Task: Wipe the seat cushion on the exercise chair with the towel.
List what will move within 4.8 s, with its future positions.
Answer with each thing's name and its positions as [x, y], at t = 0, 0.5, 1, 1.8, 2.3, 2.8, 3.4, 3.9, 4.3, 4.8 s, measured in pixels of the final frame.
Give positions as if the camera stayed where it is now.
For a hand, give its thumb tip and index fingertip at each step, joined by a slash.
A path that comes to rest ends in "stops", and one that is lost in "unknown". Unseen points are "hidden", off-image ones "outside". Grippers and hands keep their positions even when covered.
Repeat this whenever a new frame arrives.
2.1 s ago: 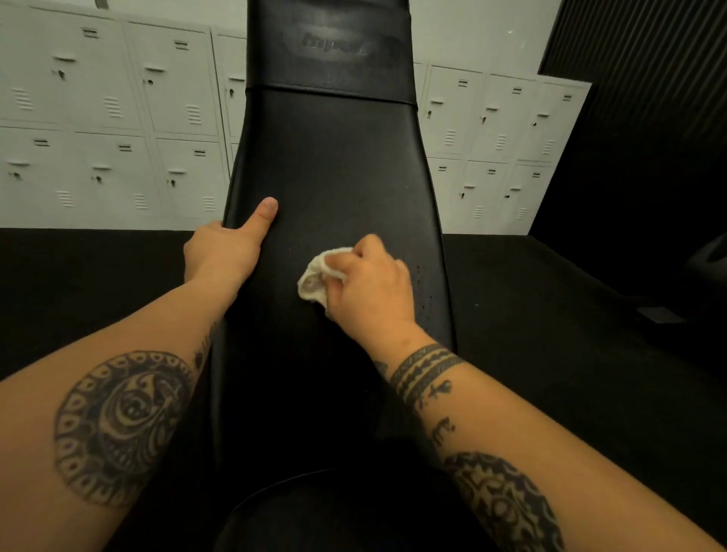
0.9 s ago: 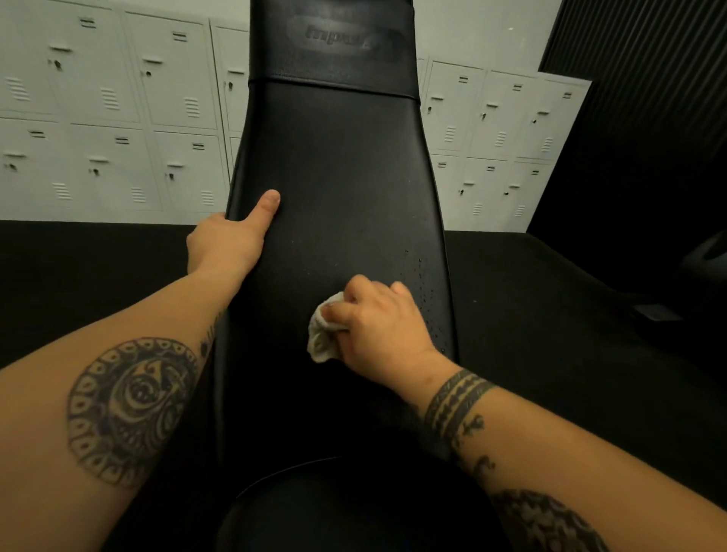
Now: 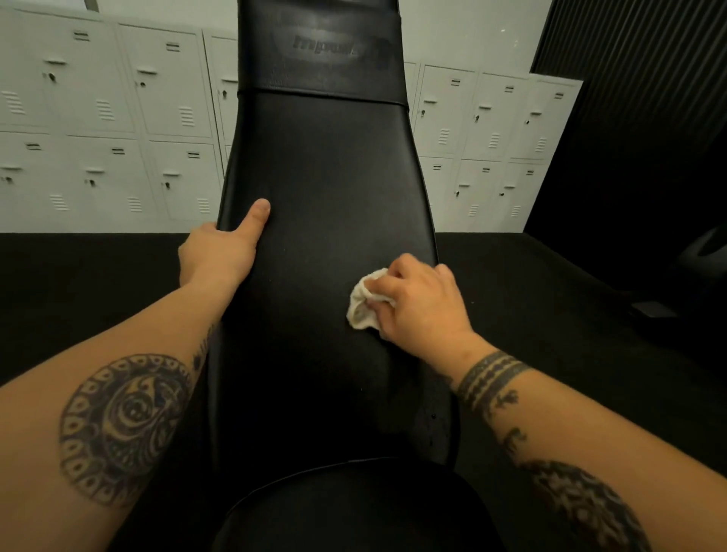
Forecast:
small white towel: [368, 300] [378, 277] [351, 268] [356, 243] [338, 315] [386, 282] [359, 217] [328, 219] [333, 222] [337, 199]
left hand: [260, 195]/[219, 229] [262, 195]/[219, 229] [268, 206]/[247, 144] [355, 228]/[353, 237] [307, 243]/[319, 214] [307, 242]/[301, 194] [264, 218]/[272, 172] [280, 201]/[267, 160] [283, 211]/[283, 178] [272, 186]/[282, 152]
right hand: [375, 303]/[371, 289] [381, 275]/[380, 261] [370, 234]/[372, 239] [334, 259]/[352, 202] [357, 333]/[334, 310] [400, 294]/[385, 275] [365, 241]/[357, 212] [340, 240]/[324, 211] [348, 239]/[332, 214] [349, 217]/[334, 191]

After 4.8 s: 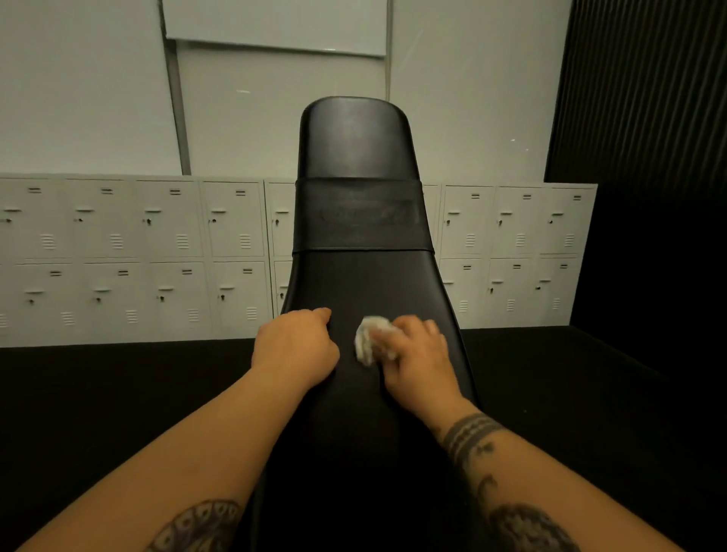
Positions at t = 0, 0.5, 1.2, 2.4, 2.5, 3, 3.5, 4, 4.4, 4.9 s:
small white towel: [374, 339] [428, 413] [443, 538] outside [464, 536] [472, 459] [520, 541] [476, 423] outside [373, 534]
left hand: [317, 334]/[326, 301] [345, 371]/[344, 330] [385, 433]/[398, 403] [397, 476]/[407, 427] [398, 476]/[407, 430] [389, 454]/[398, 413] [467, 439]/[462, 391] [359, 405]/[367, 366] [352, 429]/[366, 381] [331, 453]/[346, 415]
right hand: [386, 356]/[371, 332] [441, 427]/[422, 406] [472, 551]/[437, 529] outside [486, 550]/[460, 521] [481, 475]/[477, 446] [519, 492]/[504, 534] [466, 439]/[474, 404] outside [385, 550]/[355, 522]

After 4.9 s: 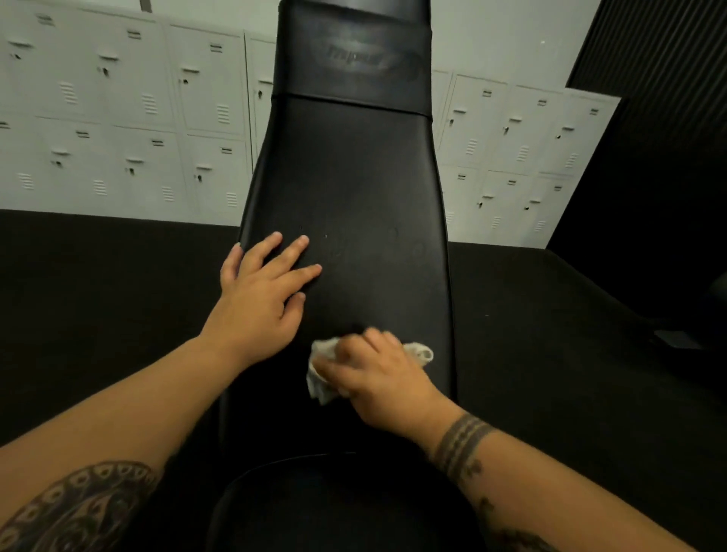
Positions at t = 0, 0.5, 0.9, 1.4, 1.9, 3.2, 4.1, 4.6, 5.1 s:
small white towel: [335, 366] [363, 225] [342, 279] [297, 371] [369, 416] [293, 407] [400, 299] [366, 411] [327, 313]
left hand: [301, 298]/[319, 269] [276, 275]/[292, 249] [250, 258]/[262, 232] [236, 265]/[248, 243] [276, 289]/[290, 263] [232, 302]/[260, 279] [270, 286]/[300, 258] [288, 296]/[315, 275] [307, 273]/[314, 266]
right hand: [344, 379]/[319, 357] [361, 243]/[368, 210] [352, 296]/[338, 263] [314, 385]/[281, 370] [383, 431]/[349, 425] [299, 440]/[294, 432] [417, 306]/[394, 297] [371, 416]/[342, 408] [356, 245]/[341, 254]

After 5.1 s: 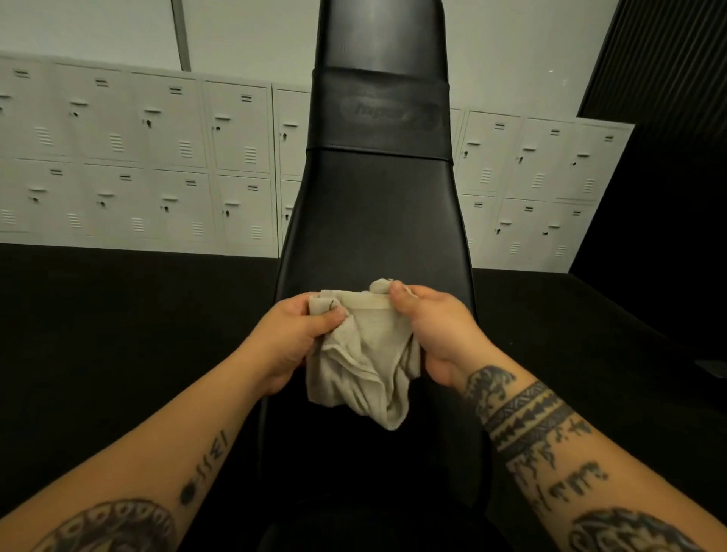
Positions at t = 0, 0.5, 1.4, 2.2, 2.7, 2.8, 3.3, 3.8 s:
small white towel: [362, 351] [360, 318] [403, 193] [412, 158] [389, 333] [379, 323] [395, 358] outside
left hand: [343, 312]/[348, 305] [311, 284]/[313, 260] [329, 264]/[347, 237] [356, 181]/[331, 152] [356, 245]/[370, 219] [371, 250]/[382, 244] [389, 351]/[382, 344] [356, 522]/[341, 510]
right hand: [389, 286]/[374, 294] [312, 337]/[346, 290] [367, 194]/[397, 163] [437, 149]/[437, 141] [365, 336]/[350, 337] [379, 294]/[365, 318] [421, 326]/[408, 340] [409, 500]/[414, 516]

